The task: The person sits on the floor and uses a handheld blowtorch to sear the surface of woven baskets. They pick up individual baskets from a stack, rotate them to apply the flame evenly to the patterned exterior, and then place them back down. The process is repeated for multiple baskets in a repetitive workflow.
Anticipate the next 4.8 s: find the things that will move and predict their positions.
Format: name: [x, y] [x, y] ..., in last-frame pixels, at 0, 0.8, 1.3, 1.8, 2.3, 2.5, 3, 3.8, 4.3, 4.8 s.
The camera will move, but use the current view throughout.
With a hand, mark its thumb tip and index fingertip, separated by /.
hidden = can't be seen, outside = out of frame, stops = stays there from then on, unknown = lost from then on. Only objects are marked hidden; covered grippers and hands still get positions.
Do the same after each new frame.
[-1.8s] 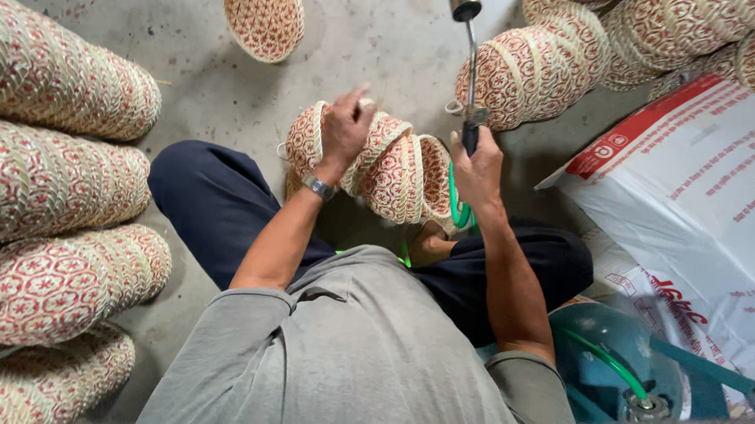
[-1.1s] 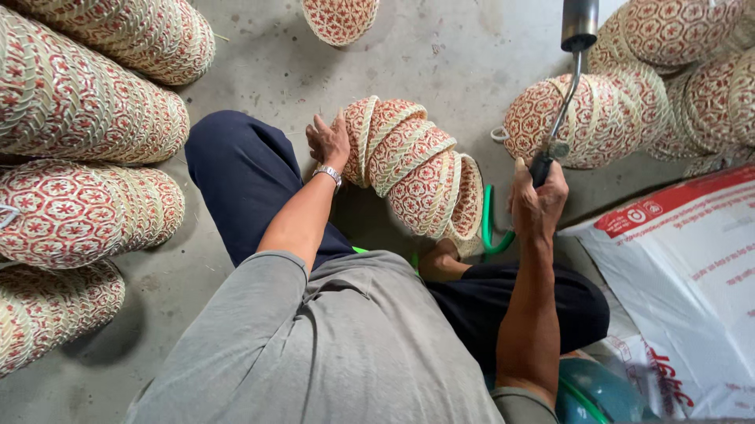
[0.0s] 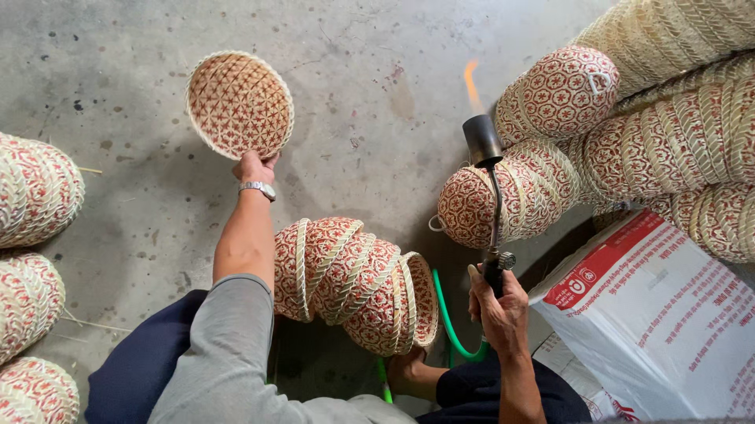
gas blowtorch with green hose: [497, 203] [476, 216] [500, 220] [470, 192] [443, 190] [477, 179] [553, 142] [442, 203] [442, 207] [447, 225]
red-patterned woven basket: [241, 106] [376, 134] [404, 171] [430, 196] [428, 185] [424, 193] [467, 246] [428, 197] [402, 170] [372, 163]
left hand: [253, 144]/[251, 147] [319, 152]/[293, 124] [323, 160]/[309, 124] [350, 172]/[339, 138] [364, 191]/[349, 160] [374, 204]/[360, 176] [388, 223]/[357, 193] [351, 178]/[342, 159] [340, 169]/[320, 136] [322, 166]/[290, 134]
right hand: [474, 272]/[476, 276] [488, 278]/[486, 279] [513, 279]/[512, 277] [493, 257]/[495, 254] [458, 258]/[467, 254] [470, 249]/[478, 247] [501, 208]/[516, 213] [466, 267]/[474, 263] [462, 263]/[472, 261] [476, 273]/[485, 271]

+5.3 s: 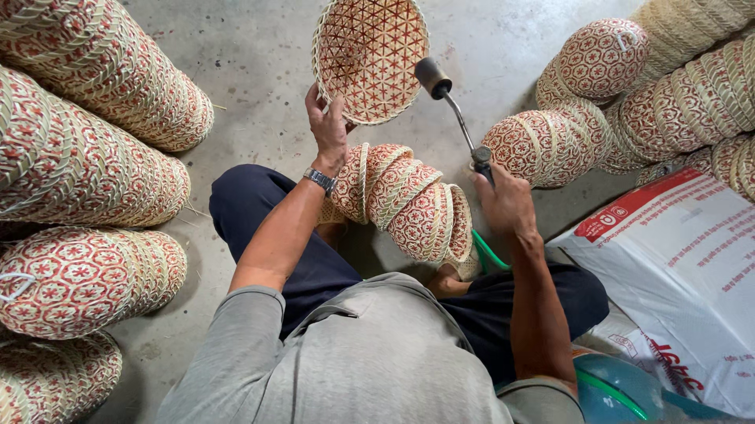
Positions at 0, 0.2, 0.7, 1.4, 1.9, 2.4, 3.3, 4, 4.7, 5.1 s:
gas blowtorch with green hose: [459, 118] [476, 123] [434, 132] [475, 115] [581, 112] [545, 119] [471, 116] [454, 125] [466, 106] [452, 102]
red-patterned woven basket: [370, 59] [379, 61] [398, 80] [417, 115] [411, 118] [352, 44] [348, 64] [323, 41] [332, 40] [340, 41]
left hand: [338, 96]/[319, 82] [342, 92]/[328, 77] [357, 97]/[344, 65] [374, 154]/[371, 87] [370, 159]/[373, 112] [356, 89]/[344, 82] [278, 40]/[299, 47] [247, 32]/[280, 19] [260, 25]/[281, 30] [293, 39]/[309, 46]
right hand: [472, 178]/[478, 181] [485, 173]/[494, 176] [459, 168]/[469, 175] [492, 155]/[505, 169] [583, 168]/[577, 185] [555, 176]/[550, 189] [503, 171]/[505, 189] [478, 179]/[484, 198] [491, 164]/[487, 177] [483, 150]/[486, 160]

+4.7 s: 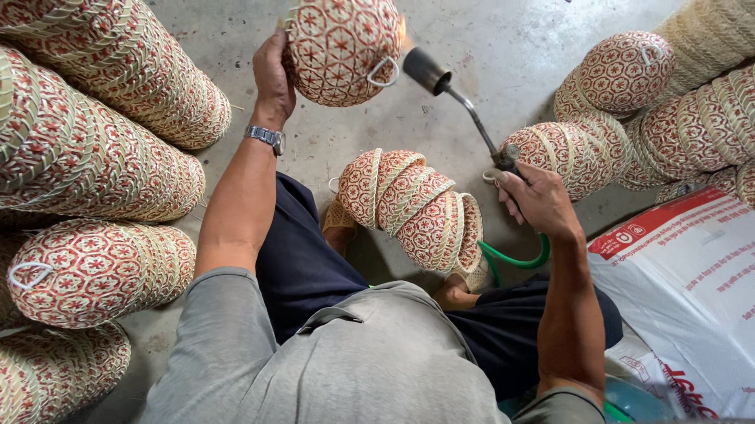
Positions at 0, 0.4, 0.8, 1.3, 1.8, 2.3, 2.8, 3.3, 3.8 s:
gas blowtorch with green hose: [474, 115] [460, 110] [439, 102] [444, 127] [493, 106] [474, 78] [470, 105] [453, 129] [539, 104]
red-patterned woven basket: [344, 47] [353, 48] [353, 48] [334, 45] [351, 52] [368, 61] [360, 62] [354, 58] [249, 60]
left hand: [275, 30]/[296, 35] [307, 45]/[322, 52] [310, 51]/[324, 49] [275, 44]/[291, 31] [276, 34]/[288, 35] [333, 48]/[343, 46] [315, 44]/[326, 37] [295, 45]/[308, 37] [166, 74]/[164, 55]
right hand: [497, 173]/[493, 186] [489, 159]/[491, 169] [467, 151]/[472, 158] [477, 173]/[476, 182] [525, 154]/[528, 175] [512, 128]/[520, 150] [505, 150]/[511, 158] [494, 167]/[502, 186] [552, 156]/[551, 175]

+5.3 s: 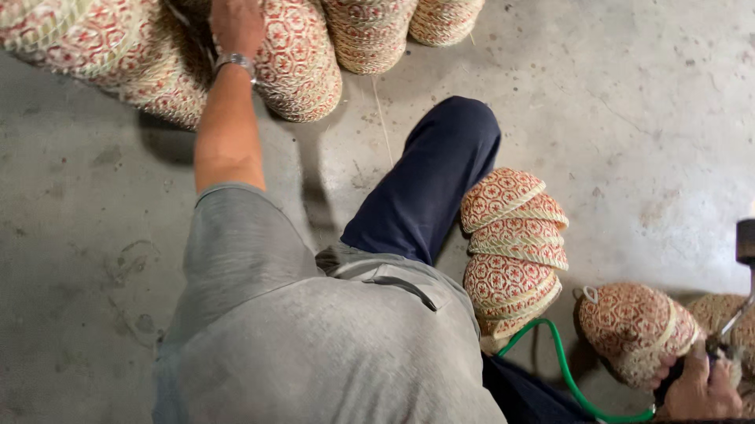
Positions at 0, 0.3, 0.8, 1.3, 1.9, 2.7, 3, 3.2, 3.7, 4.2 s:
gas blowtorch with green hose: [734, 318] outside outside outside [654, 213] [722, 210] [735, 174] [718, 181] [674, 164] [650, 187]
red-patterned woven basket: [269, 24] [282, 35] stops
red-patterned woven basket: [498, 198] [498, 198] [513, 176] [505, 160] [592, 91] [635, 98] [634, 109] [635, 109] [638, 105] [638, 80]
left hand: outside [329, 8]/outside [549, 193]/[536, 144] [509, 148]/[503, 133] [565, 56]/[575, 32] [591, 65]/[630, 25] [590, 76]/[632, 35] [590, 77]/[629, 36] [587, 79]/[611, 40] [581, 69]/[598, 30]
right hand: [698, 342]/[676, 352] [730, 339]/[710, 347] [750, 317]/[736, 326] [735, 303]/[722, 320] [644, 265]/[644, 281] [691, 257]/[674, 270] [706, 219]/[691, 243] [688, 223]/[676, 247] [651, 215]/[648, 232] [642, 240]/[638, 262]

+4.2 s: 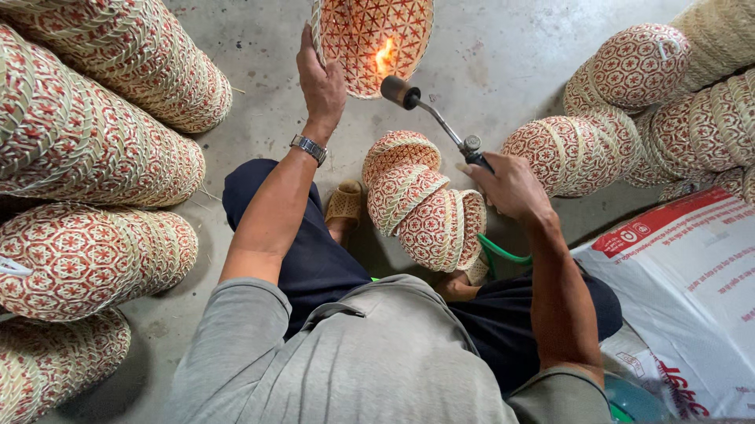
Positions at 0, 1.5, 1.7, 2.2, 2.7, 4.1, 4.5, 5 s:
gas blowtorch with green hose: [440, 121] [521, 53] [468, 91] [432, 112] [444, 123] [499, 115] [508, 110] [475, 130]
red-patterned woven basket: [372, 35] [426, 123] [416, 82] [387, 48] [367, 37] [383, 48] [387, 67] [403, 89]
left hand: [326, 61]/[304, 28] [384, 91]/[391, 87] [363, 87]/[369, 78] [343, 75]/[330, 54] [339, 76]/[310, 48] [334, 64]/[325, 44] [339, 63]/[331, 47] [350, 82]/[361, 56]
right hand: [469, 166]/[485, 179] [505, 112]/[512, 120] [493, 145]/[492, 156] [451, 154]/[466, 167] [468, 171]/[479, 180] [520, 159]/[523, 176] [526, 150]/[528, 173] [496, 159]/[513, 177]

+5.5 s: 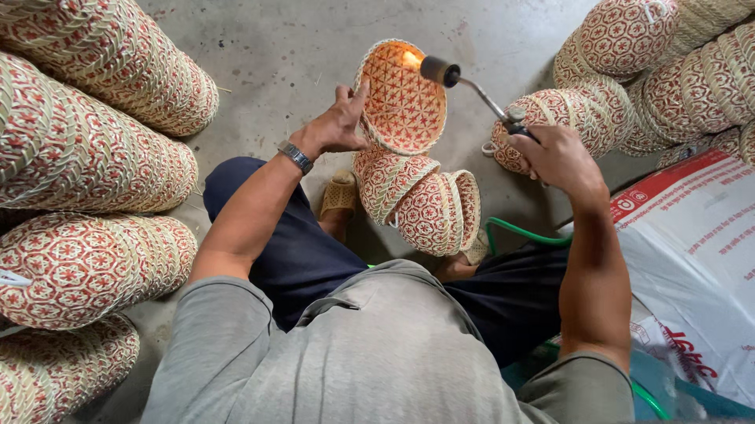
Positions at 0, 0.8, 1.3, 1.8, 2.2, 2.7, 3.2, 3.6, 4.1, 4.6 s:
gas blowtorch with green hose: [485, 99] [468, 109] [460, 104] [483, 104] [473, 109] [456, 122] [455, 98] [428, 98] [473, 108] [481, 74]
red-patterned woven basket: [401, 97] [351, 63] [348, 71] [338, 60] [341, 54] [333, 47] [345, 49] [333, 50] [339, 39] [374, 76]
left hand: [368, 148]/[364, 79] [357, 70]/[341, 61] [304, 37]/[308, 58] [259, 41]/[284, 42] [266, 50]/[291, 41] [269, 34]/[286, 51] [314, 57]/[323, 70] [298, 51]/[308, 49] [276, 37]/[290, 29] [326, 52]/[335, 58]
right hand: [511, 136]/[522, 158] [495, 156]/[503, 176] [498, 151]/[503, 173] [512, 148]/[516, 172] [503, 159]/[508, 184] [493, 164]/[494, 183] [482, 140]/[487, 160] [462, 144]/[472, 164] [506, 143]/[514, 168] [520, 114]/[526, 139]

